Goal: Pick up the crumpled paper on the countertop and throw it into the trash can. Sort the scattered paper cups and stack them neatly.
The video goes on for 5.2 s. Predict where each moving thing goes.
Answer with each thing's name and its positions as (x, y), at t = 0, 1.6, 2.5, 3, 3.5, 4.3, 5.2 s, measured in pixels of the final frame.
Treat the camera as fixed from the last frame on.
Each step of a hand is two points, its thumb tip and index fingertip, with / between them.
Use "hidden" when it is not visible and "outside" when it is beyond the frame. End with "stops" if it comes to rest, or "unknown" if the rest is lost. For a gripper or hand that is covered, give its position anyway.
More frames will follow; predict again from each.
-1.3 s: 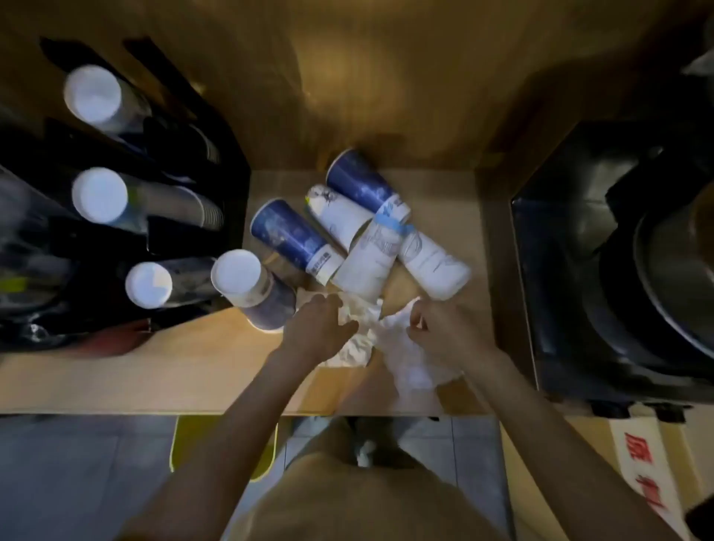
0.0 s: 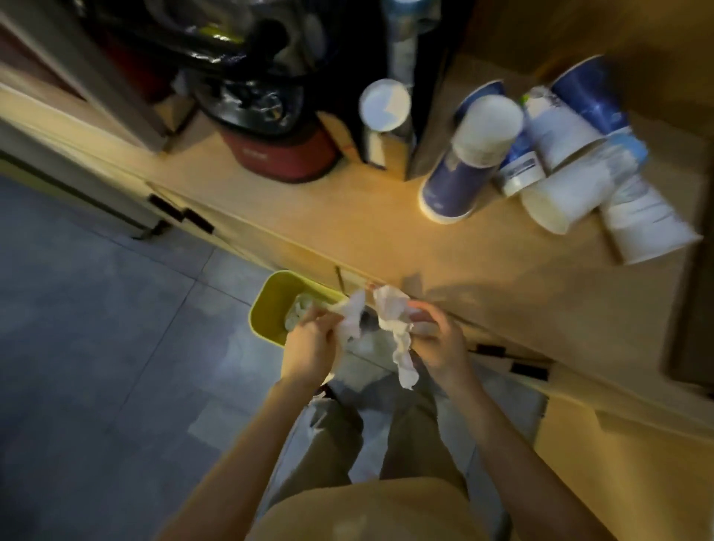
crumpled white paper: (347, 313) (300, 312) hidden hidden hidden hidden hidden
crumpled white paper: (396, 329) (320, 316) hidden hidden hidden hidden hidden
white paper cup with blue base: (580, 186) (580, 186) (580, 186) (580, 186) (590, 184) (595, 192) (596, 210)
white paper cup with blue base: (647, 221) (647, 221) (647, 221) (647, 221) (644, 217) outside (633, 190)
left hand: (329, 332)/(340, 318) (311, 331)/(308, 332) (400, 218)/(380, 241) (584, 211)/(573, 188) (592, 222)/(572, 163) (649, 209)/(638, 129) (637, 233)/(630, 164)
right hand: (408, 334)/(404, 309) (329, 318)/(329, 317) (469, 246)/(457, 253) (665, 252)/(667, 245) (623, 252)/(691, 229) outside (630, 190)/(670, 142)

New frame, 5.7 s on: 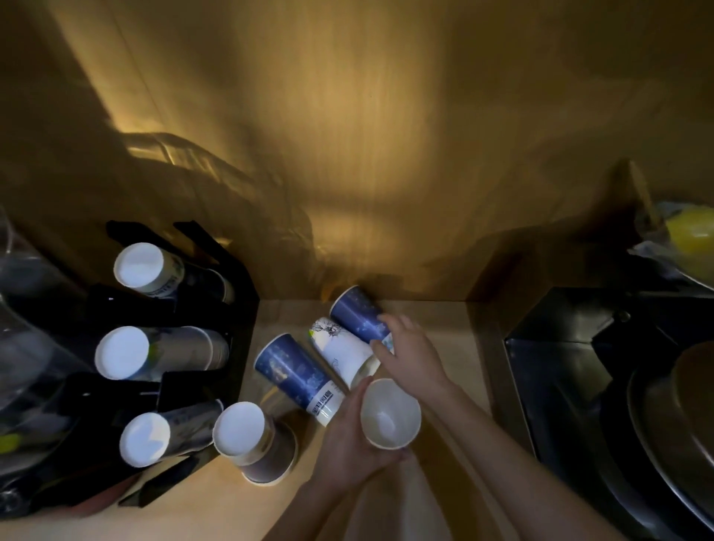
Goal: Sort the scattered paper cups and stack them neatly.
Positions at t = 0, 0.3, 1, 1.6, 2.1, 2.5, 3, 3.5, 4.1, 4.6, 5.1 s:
white paper cup with blue base: (387, 419) (380, 413) (382, 419) (374, 414) (369, 415) (413, 411) (476, 407) (468, 403) stops
white paper cup with blue base: (390, 413) (382, 404) (383, 411) (371, 411) hidden hidden hidden hidden hidden hidden hidden
white paper cup with green base: (344, 350) (339, 347) (345, 322) (402, 386) (371, 404) (418, 394) (484, 394) (474, 390) (482, 392) stops
blue paper cup: (298, 377) (298, 377) (298, 377) (298, 377) (298, 377) (298, 377) (298, 377) (298, 377) (284, 365) (286, 360) (299, 360)
blue paper cup: (360, 316) (360, 316) (360, 316) (360, 316) (360, 316) (360, 316) (360, 316) (360, 316) (365, 322) (355, 323) (355, 329)
left hand: (414, 455)/(371, 370) (403, 439)/(360, 366) (402, 452)/(366, 376) (407, 454)/(374, 382) (400, 452)/(372, 388) (442, 444)/(410, 373) (499, 442)/(482, 375) (505, 449)/(455, 379) (342, 356)/(285, 341) (325, 371)/(291, 343) (339, 380)/(271, 368)
right hand: (373, 338)/(379, 314) (349, 351)/(366, 327) (354, 329)/(370, 292) (380, 404)/(397, 326) (347, 433)/(365, 365) (426, 384)/(433, 374) (506, 399)/(510, 378) (494, 379)/(510, 366) (385, 326)/(400, 300) (365, 350)/(382, 321) (364, 357)/(376, 328)

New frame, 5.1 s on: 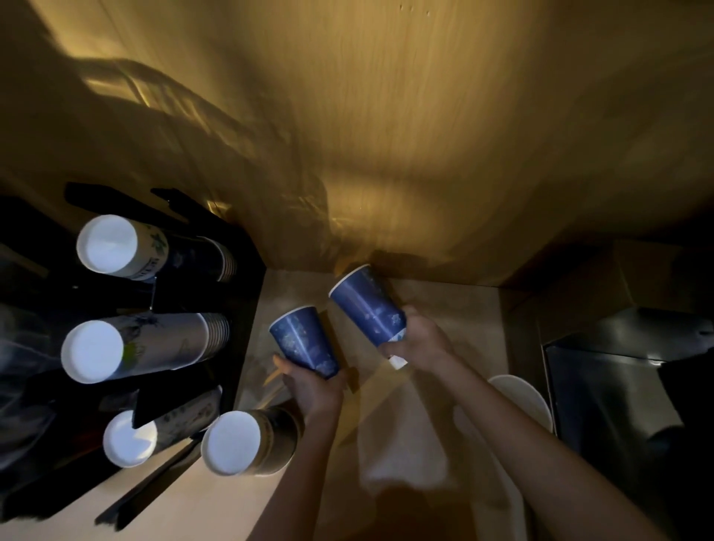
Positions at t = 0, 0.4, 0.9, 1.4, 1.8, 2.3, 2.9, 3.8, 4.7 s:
white paper cup with blue base: (500, 413) (500, 413) (500, 413) (500, 413) (500, 413) (500, 413) (481, 418) (498, 437) (498, 437)
white paper cup with green base: (518, 404) (518, 404) (518, 404) (518, 404) (518, 404) (518, 404) (497, 405) (516, 417) (519, 412)
blue paper cup: (306, 344) (357, 354) (377, 425) (362, 448) (370, 457) (370, 452) (389, 458) (429, 445) (419, 475)
blue paper cup: (369, 311) (419, 287) (478, 377) (372, 411) (377, 424) (375, 426) (390, 420) (427, 403) (424, 413)
left hand: (348, 373)/(275, 353) (387, 380)/(350, 337) (389, 470)/(363, 399) (389, 466)/(370, 409) (397, 480)/(373, 407) (400, 482)/(369, 410) (410, 468)/(366, 379) (440, 446)/(400, 356) (423, 454)/(390, 385)
right hand: (378, 351)/(394, 316) (412, 342)/(436, 308) (401, 462)/(447, 390) (340, 486)/(384, 411) (344, 490)/(418, 402) (350, 480)/(405, 396) (462, 436)/(532, 384) (487, 445)/(555, 404) (495, 447)/(556, 397)

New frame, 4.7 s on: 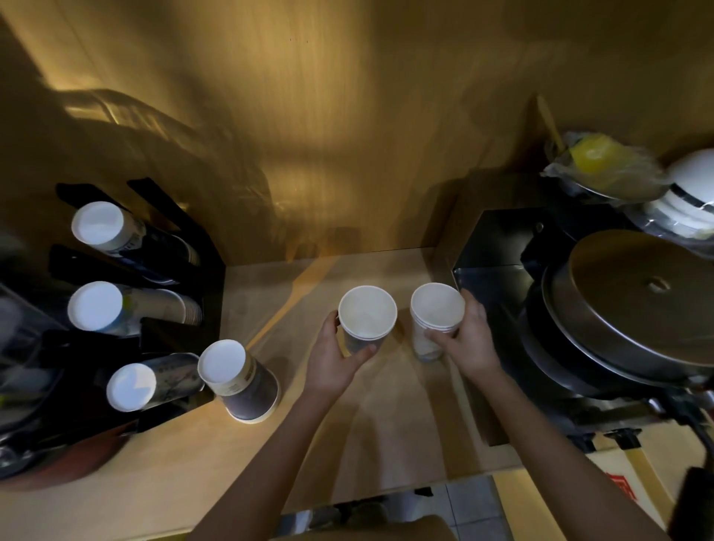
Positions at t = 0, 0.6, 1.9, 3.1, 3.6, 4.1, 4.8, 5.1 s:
blue paper cup: (239, 380) (239, 380) (233, 380) (290, 362) (298, 349) (384, 244) (364, 316) (351, 320)
blue paper cup: hidden hidden hidden hidden hidden (226, 294) (285, 323) (294, 318)
nested white paper cups: hidden hidden hidden hidden hidden (197, 365) (239, 372) (233, 346)
left hand: (374, 347)/(342, 308) (371, 350)/(342, 313) (254, 417)/(214, 378) (238, 343)/(230, 302) (264, 328)/(255, 294) (166, 320)/(194, 316) (228, 336)/(244, 332) (254, 321)/(231, 305)
right hand: (425, 333)/(458, 288) (424, 338)/(459, 301) (225, 389)/(192, 351) (276, 375)/(269, 319) (276, 397)/(278, 307) (357, 257)/(397, 185) (356, 344)/(381, 292) (334, 335)/(362, 254)

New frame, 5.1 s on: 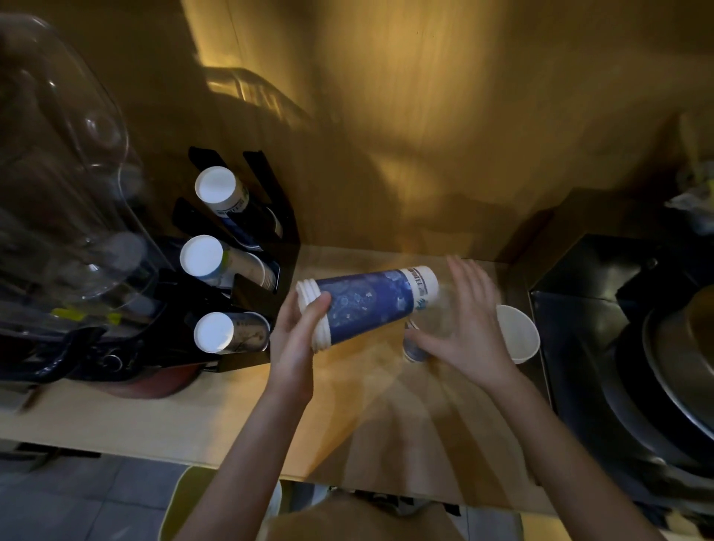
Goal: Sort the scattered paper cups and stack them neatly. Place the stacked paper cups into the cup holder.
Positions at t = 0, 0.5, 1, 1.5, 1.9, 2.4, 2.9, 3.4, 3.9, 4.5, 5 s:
white paper cup with blue base: (510, 339) (510, 339) (510, 339) (510, 339) (510, 339) (510, 339) (510, 339) (516, 359) (514, 367) (453, 236) (223, 278)
blue paper cup: (370, 302) (385, 303) (447, 273) (474, 280) (435, 309) stops
nested white paper cups: (309, 316) (341, 295) (339, 286) (343, 300) (353, 313) (413, 295) (521, 275) (536, 324) (525, 337) (389, 275) hidden
left hand: (333, 297)/(311, 279) (370, 290)/(339, 255) (308, 264)/(320, 259) (302, 298)/(321, 292) (315, 304)/(319, 301) (428, 290)/(389, 240) (565, 280)/(527, 205) (555, 355)/(545, 293) (535, 371)/(533, 307) (450, 285)/(371, 214) (232, 354)/(159, 321)
right hand: (403, 328)/(445, 255) (367, 342)/(380, 262) (414, 306)/(420, 242) (440, 303)/(498, 257) (428, 337)/(459, 294) (410, 339)/(433, 266) (491, 333)/(544, 282) (497, 348)/(527, 317) (511, 375)/(505, 366) (450, 248)/(382, 263) (195, 355)/(206, 290)

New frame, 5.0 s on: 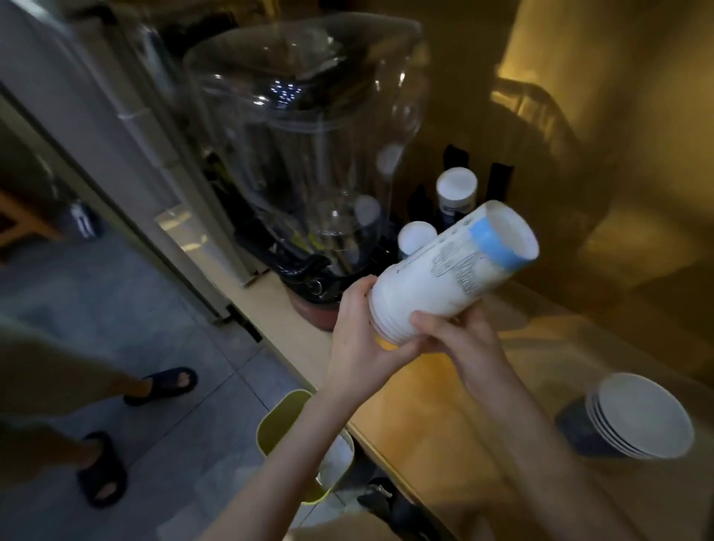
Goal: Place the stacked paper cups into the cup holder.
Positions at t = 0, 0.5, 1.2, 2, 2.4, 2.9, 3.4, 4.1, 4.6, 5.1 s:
white paper cup with blue base: (455, 271) (373, 276) (373, 281) (394, 300) (400, 305) stops
blue paper cup: (591, 426) (591, 426) (591, 426) (591, 426) (591, 426) (591, 426) (603, 431) (605, 261) (499, 97) (464, 170)
blue paper cup: (643, 415) (643, 415) (643, 415) (643, 415) (643, 415) (643, 415) (641, 414) (531, 275) hidden hidden
left hand: (429, 336)/(383, 279) (399, 305)/(360, 222) (383, 297)/(363, 237) (399, 310)/(381, 278) (426, 290)/(415, 266) (601, 397)/(614, 348) (645, 463)/(653, 368) (580, 319)/(533, 231) (489, 149)/(458, 83) (480, 153)/(461, 84)
right hand: (405, 321)/(425, 272) (353, 325)/(392, 274) (360, 316)/(394, 270) (412, 304)/(406, 300) (468, 314)/(466, 315) outside (604, 461)/(607, 453) (588, 272)/(531, 265) (453, 171)/(502, 123) (472, 206)/(470, 197)

